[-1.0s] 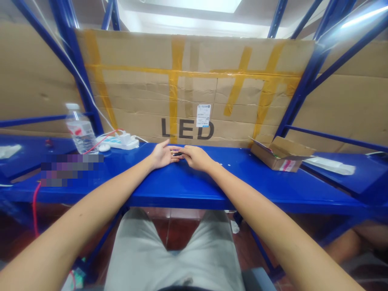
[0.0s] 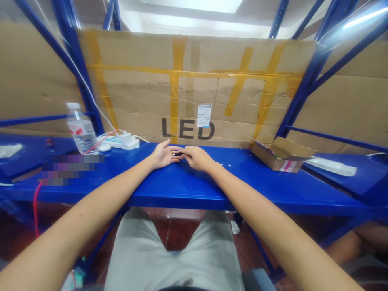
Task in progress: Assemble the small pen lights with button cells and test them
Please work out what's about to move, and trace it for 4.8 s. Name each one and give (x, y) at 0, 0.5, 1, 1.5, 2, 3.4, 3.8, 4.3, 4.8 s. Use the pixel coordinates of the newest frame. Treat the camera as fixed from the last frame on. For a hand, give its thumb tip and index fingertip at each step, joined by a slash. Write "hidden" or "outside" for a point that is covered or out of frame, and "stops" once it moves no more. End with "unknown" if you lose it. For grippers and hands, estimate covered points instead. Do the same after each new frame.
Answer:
black pen light: (179, 156) (182, 157) (182, 159) (181, 158) (181, 158) (185, 159) (186, 162) (187, 163) (191, 161)
left hand: (171, 139)/(183, 148) (180, 153)/(179, 153) (177, 160)/(176, 160) (168, 154)/(165, 155) (164, 154)/(163, 156) (180, 158)/(178, 160) (185, 164)/(180, 164) (181, 162)/(181, 163) (185, 162)/(183, 161)
right hand: (184, 156)/(176, 153) (186, 158)/(185, 153) (190, 161)/(189, 162) (200, 157)/(202, 157) (201, 156)/(203, 158) (191, 161)/(190, 159) (191, 163)/(196, 163) (196, 165)/(193, 163) (194, 159)/(192, 159)

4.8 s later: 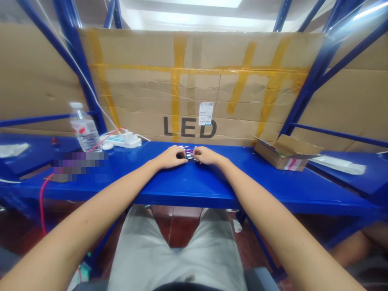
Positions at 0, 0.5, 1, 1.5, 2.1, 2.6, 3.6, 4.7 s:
black pen light: (193, 159) (195, 160) (193, 159) (188, 154) (189, 152) (194, 162) hidden hidden
left hand: (187, 160)/(185, 159) (186, 156)/(186, 158) (187, 157)/(191, 153) (186, 153)/(179, 160) (186, 150)/(183, 157) (181, 159)/(184, 161) (179, 157)/(181, 160) (181, 151)/(180, 150)
right hand: (196, 157)/(194, 157) (190, 157)/(190, 158) (191, 158)/(191, 158) (190, 154)/(185, 155) (191, 151)/(188, 152) (191, 161)/(193, 162) (191, 161)/(193, 163) (192, 157)/(192, 161)

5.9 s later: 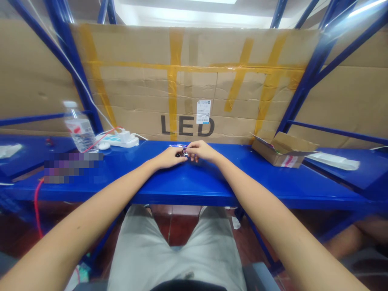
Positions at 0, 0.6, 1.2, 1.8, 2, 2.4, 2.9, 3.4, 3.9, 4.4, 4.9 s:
left hand: (187, 158)/(186, 158) (183, 150)/(181, 156) (185, 153)/(184, 151) (189, 153)/(186, 150) (188, 151)/(183, 149) (186, 149)/(184, 147) (184, 153)/(182, 153) (183, 156)/(182, 158) (177, 148)/(178, 146) (179, 154)/(180, 154) (185, 157)/(185, 157)
right hand: (185, 151)/(186, 153) (184, 151)/(185, 149) (185, 152)/(186, 150) (182, 149)/(187, 146) (182, 148)/(187, 146) (184, 149)/(188, 147) (188, 153)/(187, 153) (191, 156)/(185, 159) (190, 155)/(189, 155) (196, 161)/(195, 159) (200, 166)/(199, 164)

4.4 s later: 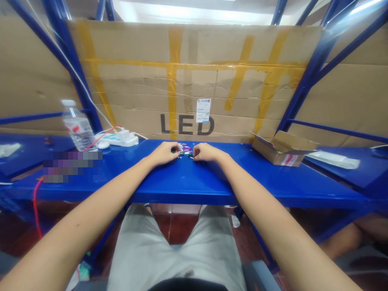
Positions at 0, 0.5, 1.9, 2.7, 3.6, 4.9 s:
green pen light: (183, 154) (183, 154) (183, 154) (183, 154) (177, 153) (182, 143)
left hand: (179, 153)/(180, 153) (185, 156)/(185, 156) (166, 154)/(167, 154) (168, 152)/(171, 148) (169, 152)/(171, 150) (179, 145)/(181, 147)
right hand: (196, 160)/(194, 158) (199, 165)/(198, 163) (196, 158)/(195, 155) (190, 157)/(195, 157) (190, 157)/(187, 161) (188, 145)/(188, 152)

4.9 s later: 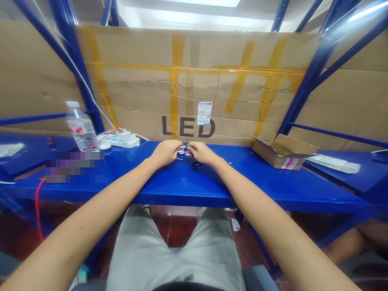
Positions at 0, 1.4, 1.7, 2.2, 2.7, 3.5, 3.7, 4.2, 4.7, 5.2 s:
green pen light: (184, 145) (187, 149) (191, 150) stops
left hand: (180, 147)/(182, 149) (179, 149)/(182, 149) (174, 154)/(178, 154) (178, 154)/(181, 157) (178, 154)/(181, 157) (177, 153)/(178, 155) (176, 154)/(175, 157) stops

